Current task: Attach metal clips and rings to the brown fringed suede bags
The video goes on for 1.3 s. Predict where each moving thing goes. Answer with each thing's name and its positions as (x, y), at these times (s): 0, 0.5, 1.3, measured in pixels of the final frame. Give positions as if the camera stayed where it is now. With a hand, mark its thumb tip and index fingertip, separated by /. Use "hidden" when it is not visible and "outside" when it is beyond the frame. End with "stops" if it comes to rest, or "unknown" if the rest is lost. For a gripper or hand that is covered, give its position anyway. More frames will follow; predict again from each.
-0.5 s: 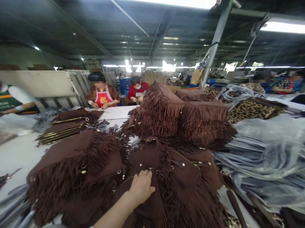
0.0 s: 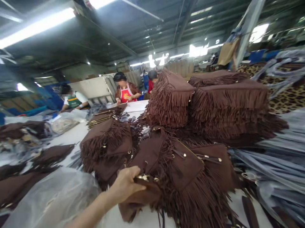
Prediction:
brown fringed suede bag: (140, 198) outside outside
left hand: (143, 186)/(137, 184) outside outside

